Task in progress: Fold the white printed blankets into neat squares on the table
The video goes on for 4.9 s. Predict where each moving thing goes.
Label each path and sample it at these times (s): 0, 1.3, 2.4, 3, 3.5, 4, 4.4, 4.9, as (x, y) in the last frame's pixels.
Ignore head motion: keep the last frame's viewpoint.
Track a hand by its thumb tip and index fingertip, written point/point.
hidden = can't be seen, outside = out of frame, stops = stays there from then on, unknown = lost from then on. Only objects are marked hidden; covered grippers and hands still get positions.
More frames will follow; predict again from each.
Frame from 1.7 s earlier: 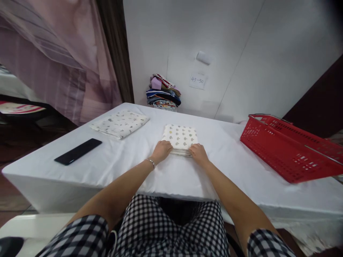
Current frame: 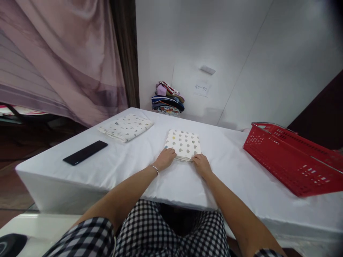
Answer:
white blanket with gray heart-like print: (183, 144) (182, 144) (182, 144) (182, 144) (184, 145) (192, 150) stops
left hand: (174, 156)/(174, 159) (176, 148)/(174, 142) (175, 148)/(172, 142) (177, 143)/(174, 139) (171, 142)/(165, 140) (184, 157)/(182, 159) (184, 158)/(182, 160) (180, 152)/(175, 150)
right hand: (194, 161)/(191, 160) (189, 154)/(189, 149) (190, 146)/(193, 142) (190, 146)/(192, 142) (201, 147)/(199, 149) unknown

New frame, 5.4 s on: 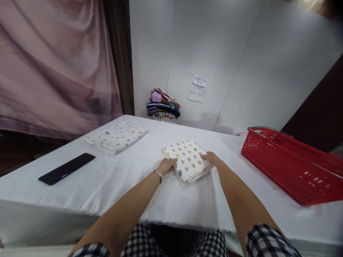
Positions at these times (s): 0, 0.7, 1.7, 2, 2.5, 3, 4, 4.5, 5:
white blanket with gray heart-like print: (188, 161) (187, 166) (192, 157) (205, 165) (281, 138) (309, 155) hidden hidden hidden
white blanket with small mixed motifs: (118, 136) (118, 136) (118, 136) (118, 136) (118, 136) (118, 136) (119, 136) (120, 134) (158, 176)
left hand: (178, 159)/(174, 163) (173, 161)/(173, 161) (192, 169)/(189, 169) (206, 178)/(204, 179) (179, 191)/(182, 186) (180, 192)/(182, 187) (122, 153)/(124, 146) (124, 140)/(123, 141) (185, 208)/(184, 200)
right hand: (201, 156)/(204, 153) (201, 160)/(199, 164) (191, 186)/(192, 165) (218, 186)/(212, 168) (310, 162)/(310, 140) (316, 141)/(321, 134) (202, 204)/(200, 199) (201, 204)/(198, 198) (202, 201)/(197, 197)

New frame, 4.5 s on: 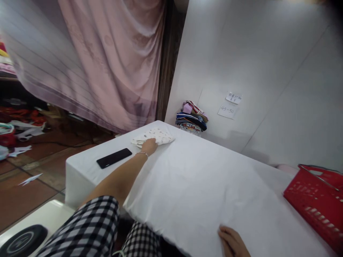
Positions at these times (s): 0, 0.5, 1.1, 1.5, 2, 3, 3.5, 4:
white blanket with small mixed motifs: (154, 138) (181, 199) (185, 199) (185, 198) (190, 210) (192, 210) (194, 204) (210, 208)
left hand: (157, 144)/(156, 144) (205, 240)/(204, 229) (171, 180)/(166, 174) (172, 181)/(166, 175) (190, 183)/(187, 175) (192, 180)/(190, 182) (186, 184)/(186, 182) (164, 184)/(165, 181)
right hand: (222, 243)/(220, 233) (223, 239)/(217, 231) (202, 207)/(205, 195) (199, 208)/(202, 195) (203, 190)/(199, 181) unknown

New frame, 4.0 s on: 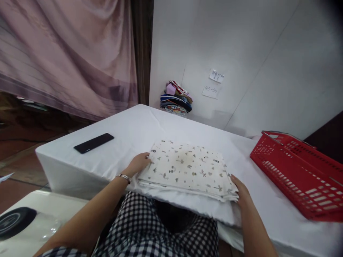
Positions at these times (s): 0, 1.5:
white blanket with small mixed motifs: (188, 170) (189, 158)
left hand: (149, 160)/(150, 158) (169, 112)/(172, 113)

